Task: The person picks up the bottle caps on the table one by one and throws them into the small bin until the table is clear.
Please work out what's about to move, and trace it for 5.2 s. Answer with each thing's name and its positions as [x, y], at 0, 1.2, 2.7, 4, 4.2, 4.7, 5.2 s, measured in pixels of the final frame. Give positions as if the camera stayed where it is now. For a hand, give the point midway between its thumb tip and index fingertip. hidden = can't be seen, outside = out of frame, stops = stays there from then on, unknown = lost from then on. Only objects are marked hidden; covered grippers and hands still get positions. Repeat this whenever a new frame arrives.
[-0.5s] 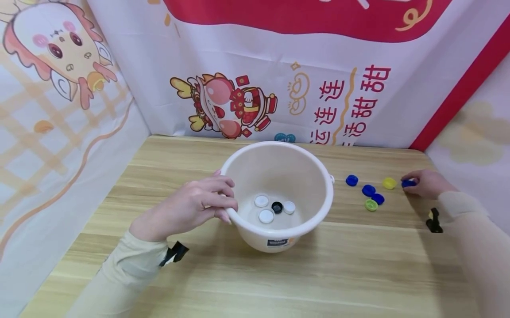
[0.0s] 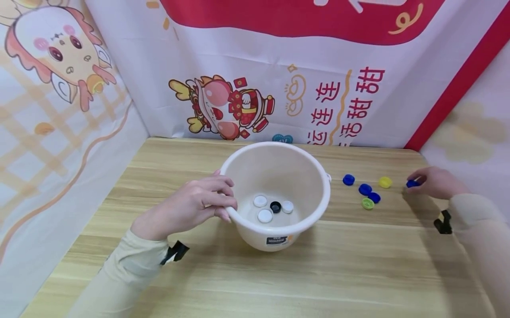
blue bottle cap: [413, 184] [397, 146] [294, 136] [271, 201] stops
right hand: [403, 187] [386, 151] [283, 143] [286, 145] [304, 143] [351, 176] [359, 201]

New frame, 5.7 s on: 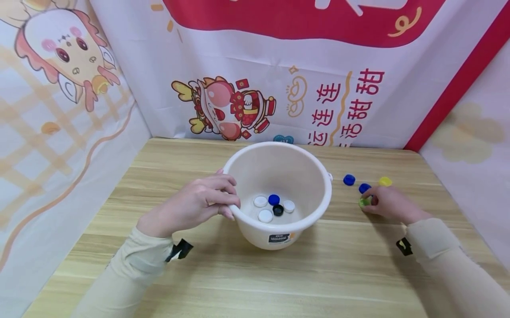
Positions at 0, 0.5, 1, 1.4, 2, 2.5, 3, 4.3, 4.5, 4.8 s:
green bottle cap: [364, 202] [369, 203] [373, 180] [358, 160] [321, 145] [303, 141] [299, 143] hidden hidden hidden
right hand: [357, 205] [360, 205] [363, 180] [351, 158] [317, 145] [299, 144] [294, 146] [374, 172] [378, 178] [376, 182]

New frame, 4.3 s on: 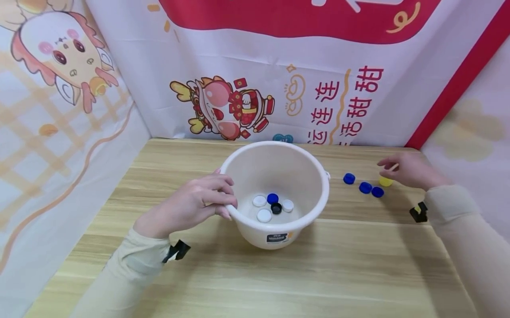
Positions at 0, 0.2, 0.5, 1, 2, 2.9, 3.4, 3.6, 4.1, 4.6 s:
yellow bottle cap: [385, 181] [385, 181] [385, 177] [386, 176] [392, 155] [341, 130] [306, 138] [296, 142] [274, 154] [260, 160]
right hand: [374, 170] [378, 177] [376, 181] [376, 181] [377, 157] [326, 136] [295, 144] [286, 148] [267, 160] [254, 165]

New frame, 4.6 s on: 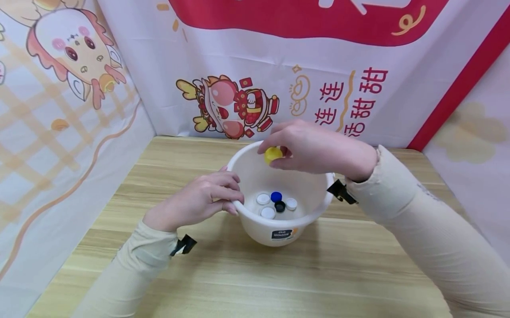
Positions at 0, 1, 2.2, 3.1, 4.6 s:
blue bottle cap: [381, 192] [381, 192] [381, 192] [380, 189] [391, 176]
right hand: [262, 162] [269, 157] [372, 184] [372, 192] [380, 177]

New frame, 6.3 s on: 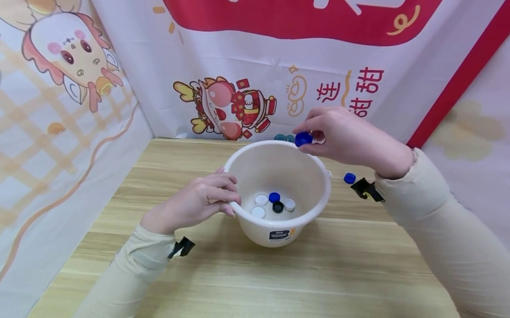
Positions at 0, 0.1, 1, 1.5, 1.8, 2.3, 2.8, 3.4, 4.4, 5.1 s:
blue bottle cap: [304, 140] [302, 140] [279, 206] stops
blue bottle cap: [365, 186] [365, 186] [365, 186] [365, 186] [365, 186] [365, 186] [367, 182] [367, 183] [370, 157] [327, 139]
right hand: [294, 145] [292, 146] [284, 146] [312, 144] [338, 156] [357, 181] [359, 186] [359, 185] [357, 161] [315, 148]

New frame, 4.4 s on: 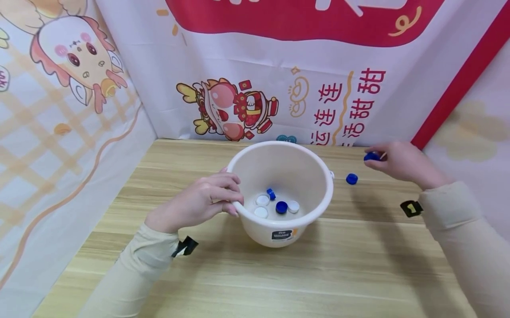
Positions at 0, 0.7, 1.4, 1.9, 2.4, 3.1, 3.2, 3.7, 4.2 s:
blue bottle cap: [372, 157] [329, 140] [294, 146] [289, 149] [274, 215] hidden hidden hidden hidden
right hand: [359, 161] [316, 148] [283, 154] [278, 157] [278, 154] [319, 147] [324, 147] [338, 165] [342, 179]

